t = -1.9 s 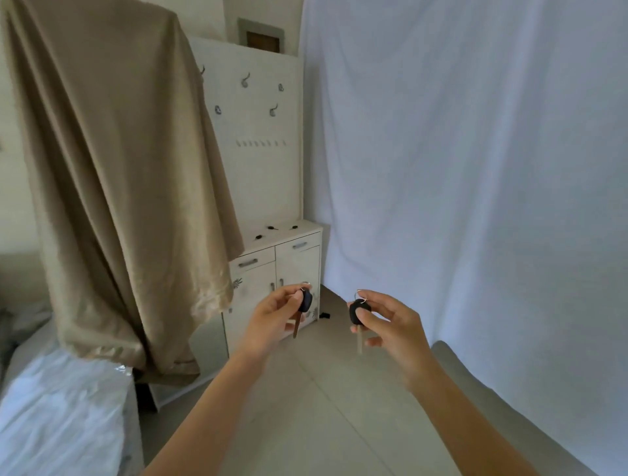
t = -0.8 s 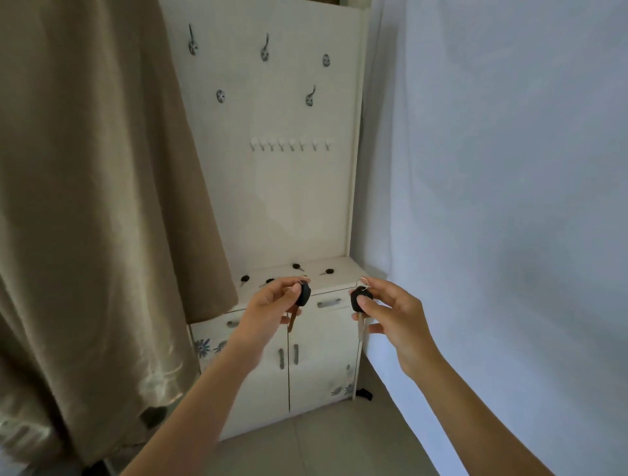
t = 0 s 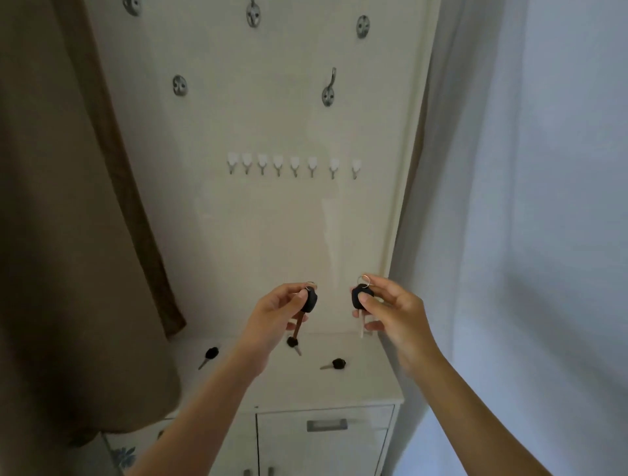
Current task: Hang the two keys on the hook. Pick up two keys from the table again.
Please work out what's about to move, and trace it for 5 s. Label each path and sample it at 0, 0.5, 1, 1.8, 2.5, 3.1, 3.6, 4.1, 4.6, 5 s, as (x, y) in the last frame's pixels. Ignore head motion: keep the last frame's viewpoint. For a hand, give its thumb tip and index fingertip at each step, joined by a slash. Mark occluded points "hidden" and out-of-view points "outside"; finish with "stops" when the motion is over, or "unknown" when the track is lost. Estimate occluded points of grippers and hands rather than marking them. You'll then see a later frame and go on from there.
black-headed key with wide head and ring: (308, 302) (336, 207) (335, 188) (333, 194) (331, 194) hidden hidden hidden hidden hidden
black-headed key with ring: (362, 299) (359, 212) (355, 185) (355, 193) (352, 194) hidden hidden hidden hidden hidden
left hand: (304, 291)/(315, 289) (333, 198)/(340, 195) (332, 180)/(337, 179) (329, 188)/(329, 190) (307, 275)/(298, 266) (202, 416)/(168, 409) unknown
right hand: (361, 298)/(362, 277) (361, 209)/(361, 198) (357, 182)/(357, 172) (358, 195)/(358, 187) (335, 273)/(333, 266) (239, 392)/(224, 370) unknown

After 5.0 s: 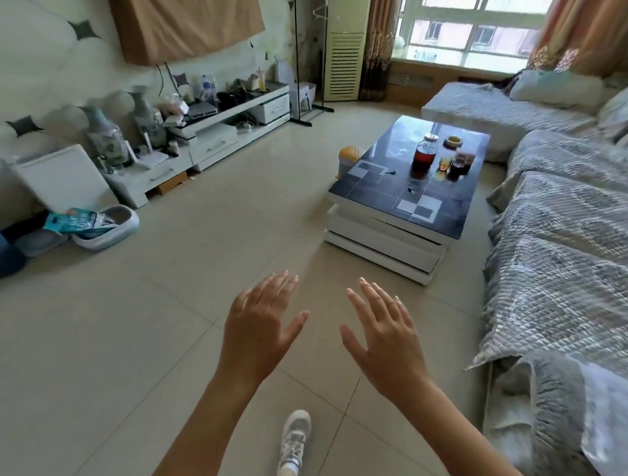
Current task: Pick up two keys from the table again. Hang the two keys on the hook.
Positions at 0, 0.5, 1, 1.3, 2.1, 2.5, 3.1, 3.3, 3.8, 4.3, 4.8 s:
key with small black oval head and ring: (391, 173) (391, 173) (391, 173) (391, 173) (391, 173) (391, 173) (391, 179) (391, 180) (398, 172) (424, 107) (451, 61)
black-headed key with long blade and ring: (411, 190) (411, 190) (411, 190) (411, 190) (411, 190) (411, 190) (410, 191) (411, 190) (415, 169) (443, 103) (463, 58)
left hand: (305, 314)/(293, 283) (338, 188)/(335, 177) (374, 142)/(370, 138) (384, 136)/(381, 136) (392, 171)/(391, 170) (395, 178)/(393, 173) (391, 176)/(393, 173) (390, 176)/(391, 175) (400, 169)/(400, 171) (428, 101)/(429, 102) (452, 53)/(455, 54)
right hand: (344, 326)/(352, 296) (366, 196)/(376, 188) (399, 149)/(404, 149) (406, 146)/(411, 147) (409, 183)/(414, 183) (410, 187)/(415, 187) (408, 189)/(411, 188) (407, 188)/(410, 188) (413, 166)/(414, 168) (442, 99)/(442, 100) (465, 52)/(462, 55)

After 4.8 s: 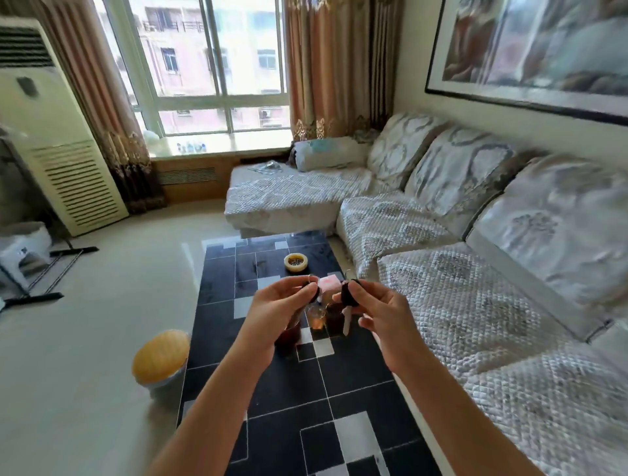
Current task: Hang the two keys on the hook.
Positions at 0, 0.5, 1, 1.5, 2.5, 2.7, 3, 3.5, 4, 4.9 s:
key with small black oval head and ring: (313, 293) (407, 364) hidden hidden hidden hidden hidden hidden hidden hidden
black-headed key with long blade and ring: (349, 297) (463, 411) hidden hidden hidden hidden hidden hidden hidden hidden
left hand: (315, 292)/(317, 283) (412, 365)/(423, 349) unknown
right hand: (350, 285)/(342, 287) (473, 393)/(459, 383) unknown

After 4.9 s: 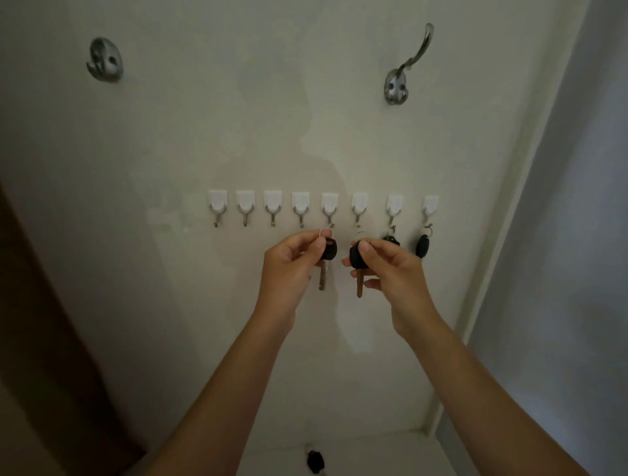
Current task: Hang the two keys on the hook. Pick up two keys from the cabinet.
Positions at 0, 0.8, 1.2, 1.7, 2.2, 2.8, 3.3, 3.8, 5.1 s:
black-headed key with ring: (315, 461) (315, 461) (315, 461) (315, 461) (315, 461) (315, 461) outside outside outside
left hand: (322, 239)/(330, 229) (324, 230)/(329, 227) (322, 236)/(324, 234) (312, 322)/(313, 325) (326, 449)/(322, 440) outside/(327, 457) outside outside outside
right hand: (363, 244)/(352, 244) (360, 234)/(350, 236) (358, 239)/(348, 242) (358, 324)/(353, 322) (378, 454)/(372, 449) outside outside outside outside

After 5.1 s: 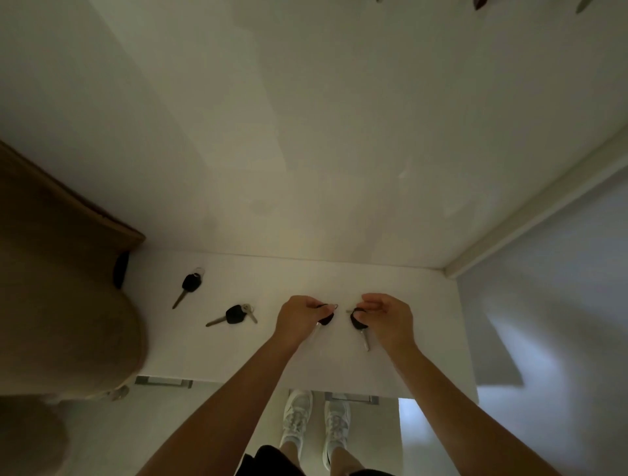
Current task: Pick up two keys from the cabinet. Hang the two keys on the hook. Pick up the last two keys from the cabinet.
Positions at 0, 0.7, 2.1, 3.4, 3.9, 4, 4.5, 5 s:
black-headed key with ring: (325, 317) (304, 291) (173, 0) outside outside outside outside hidden
black-headed key with ring: (359, 321) (334, 293) (235, 30) outside outside outside outside hidden
left hand: (335, 304)/(328, 312) (305, 276)/(310, 280) outside outside (198, 235)/(190, 193) (198, 261)/(195, 224) (194, 314)/(191, 289) (209, 316)/(202, 282)
right hand: (357, 317)/(364, 301) (337, 286)/(341, 269) outside outside (230, 224)/(243, 186) (236, 250)/(248, 214) (228, 316)/(245, 291) (220, 353)/(232, 325)

